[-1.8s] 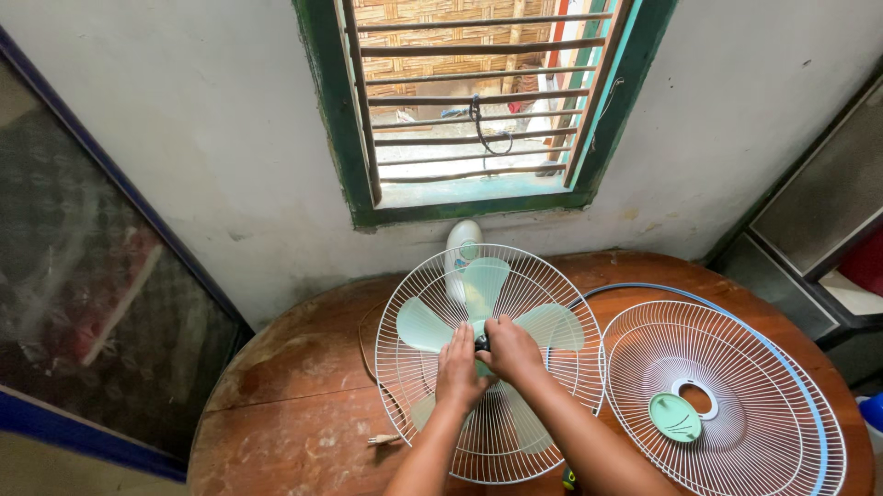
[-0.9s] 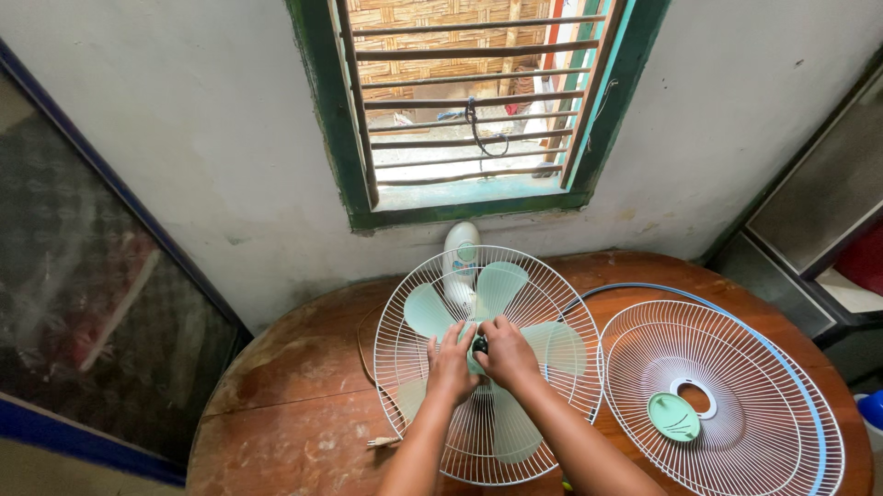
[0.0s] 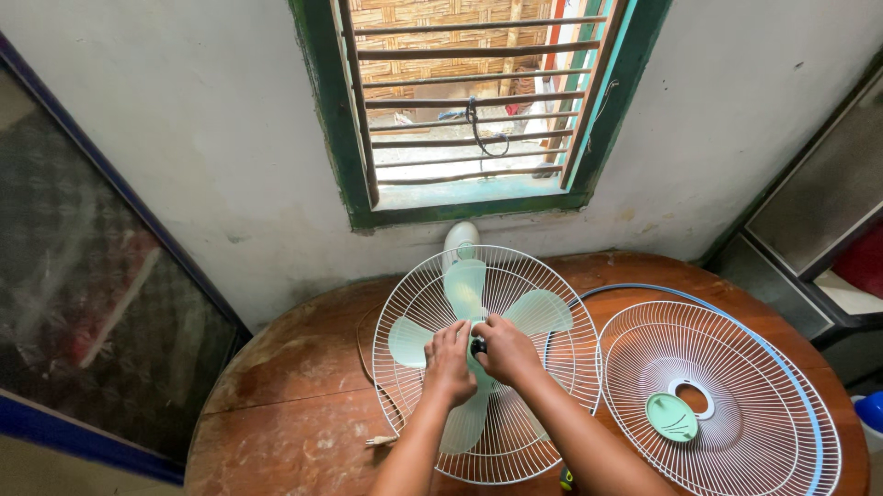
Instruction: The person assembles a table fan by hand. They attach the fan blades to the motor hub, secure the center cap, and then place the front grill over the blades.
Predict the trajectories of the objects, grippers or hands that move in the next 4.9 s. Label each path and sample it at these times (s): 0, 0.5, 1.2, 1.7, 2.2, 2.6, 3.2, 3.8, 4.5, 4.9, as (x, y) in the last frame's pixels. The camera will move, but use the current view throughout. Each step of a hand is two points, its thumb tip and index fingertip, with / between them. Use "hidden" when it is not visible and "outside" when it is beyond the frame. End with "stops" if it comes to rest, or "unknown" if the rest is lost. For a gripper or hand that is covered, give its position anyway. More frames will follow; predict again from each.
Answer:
left hand: (465, 376)/(464, 324) (488, 380)/(469, 324) (492, 385)/(462, 325) (487, 382)/(463, 326) (481, 379)/(470, 321) (483, 375)/(462, 322) (487, 383)/(465, 325) (488, 383)/(467, 324) (484, 386)/(470, 323) (480, 387)/(472, 323)

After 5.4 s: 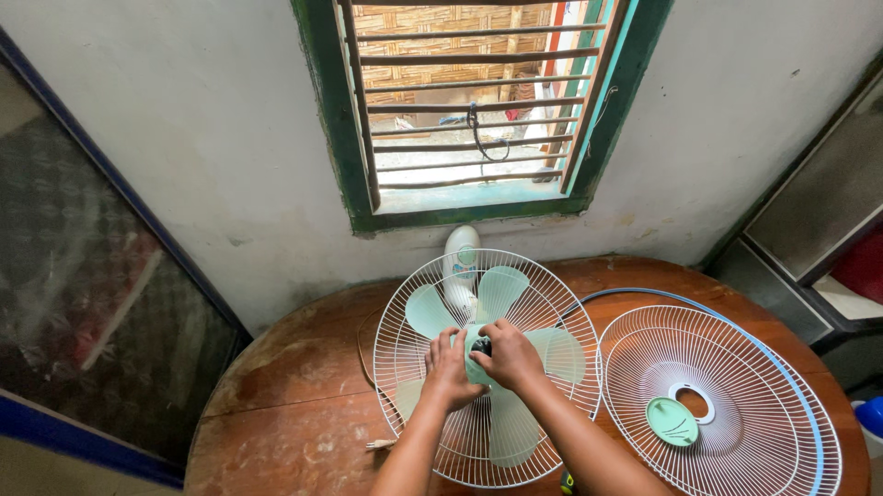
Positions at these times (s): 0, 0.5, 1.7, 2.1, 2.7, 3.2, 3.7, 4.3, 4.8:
left hand: (481, 394)/(460, 334) (482, 384)/(460, 330) (481, 382)/(464, 329) (470, 379)/(471, 325) (487, 386)/(463, 329) (488, 384)/(465, 331) (481, 383)/(465, 331) (483, 385)/(469, 329) (467, 376)/(462, 326)

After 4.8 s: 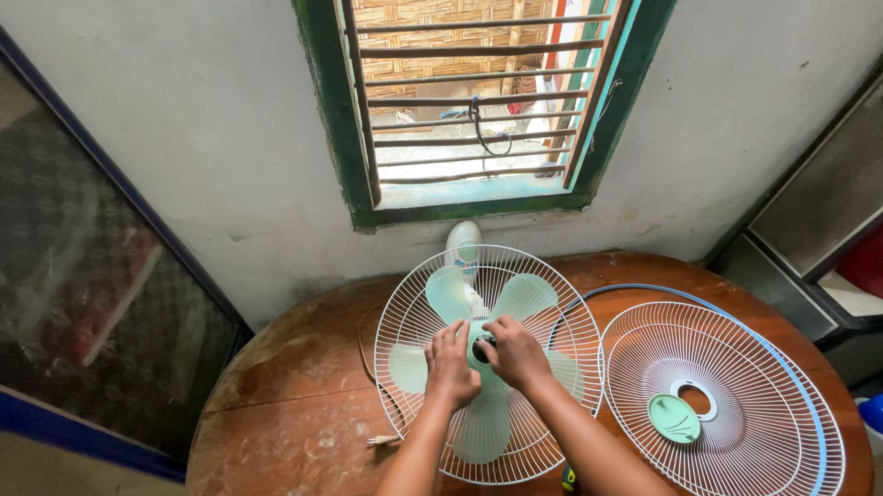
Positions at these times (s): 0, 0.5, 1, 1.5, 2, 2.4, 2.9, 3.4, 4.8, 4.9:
left hand: (469, 372)/(464, 322) (483, 380)/(464, 326) (477, 378)/(466, 327) (478, 376)/(466, 326) (482, 381)/(472, 323) (477, 370)/(471, 322) (478, 361)/(468, 324) (477, 370)/(473, 327) (490, 383)/(464, 324) (491, 384)/(467, 325)
right hand: (481, 345)/(485, 329) (477, 362)/(486, 342) (479, 361)/(484, 339) (485, 363)/(479, 337) (482, 357)/(488, 334) (483, 348)/(489, 332) (478, 362)/(486, 341) stops

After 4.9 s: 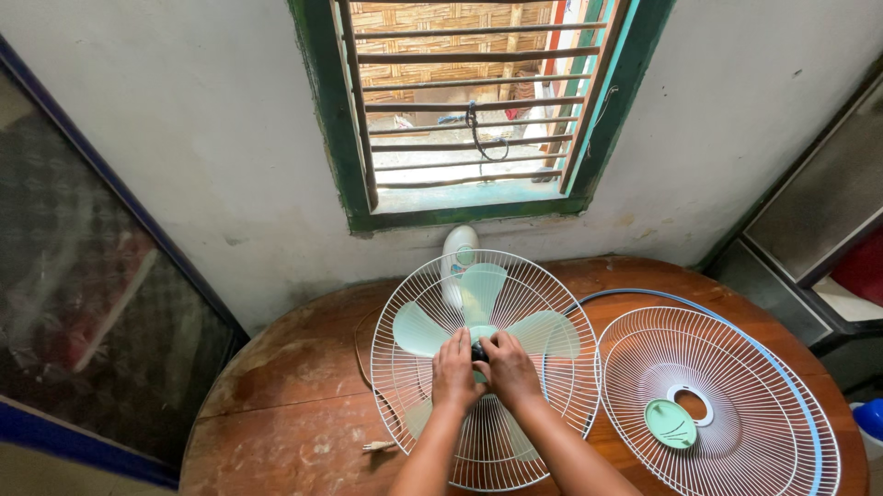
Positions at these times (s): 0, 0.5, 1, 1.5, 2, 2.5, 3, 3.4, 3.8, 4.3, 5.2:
left hand: (489, 388)/(465, 328) (481, 385)/(466, 332) (484, 387)/(467, 328) (462, 377)/(479, 327) (478, 385)/(462, 331) (479, 362)/(466, 330) (481, 386)/(468, 331) (484, 387)/(468, 329) (475, 381)/(469, 329) (464, 386)/(472, 331) (484, 381)/(460, 330)

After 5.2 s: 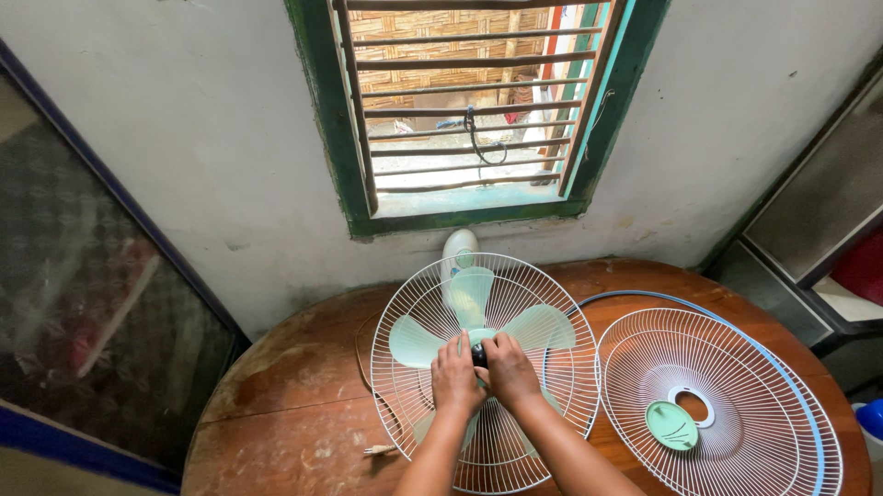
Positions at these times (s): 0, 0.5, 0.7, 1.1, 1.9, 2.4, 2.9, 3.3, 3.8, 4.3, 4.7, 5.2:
left hand: (484, 384)/(459, 333) (476, 368)/(460, 330) (476, 369)/(461, 332) (485, 381)/(464, 331) (490, 395)/(466, 327) stops
right hand: (478, 374)/(485, 347) (477, 368)/(485, 348) (479, 369)/(483, 345) (480, 373)/(479, 344) (493, 367)/(469, 349) (476, 369)/(484, 345) (496, 369)/(471, 351) (477, 365)/(489, 342) (497, 370)/(467, 350) (483, 370)/(477, 346) (484, 368)/(488, 338) (486, 372)/(487, 341)

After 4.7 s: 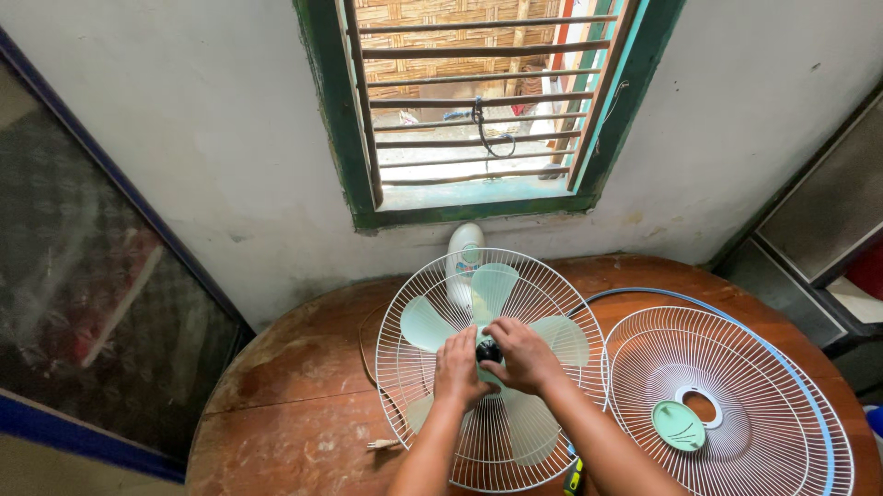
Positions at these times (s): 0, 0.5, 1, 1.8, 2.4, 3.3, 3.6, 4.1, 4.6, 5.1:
right hand: (488, 366)/(492, 336) (489, 371)/(491, 339) (482, 362)/(499, 340) (485, 368)/(497, 340) (487, 369)/(485, 344) (482, 368)/(494, 335) (485, 369)/(487, 344) (482, 366)/(497, 346) (493, 368)/(477, 346) (493, 367)/(477, 350)

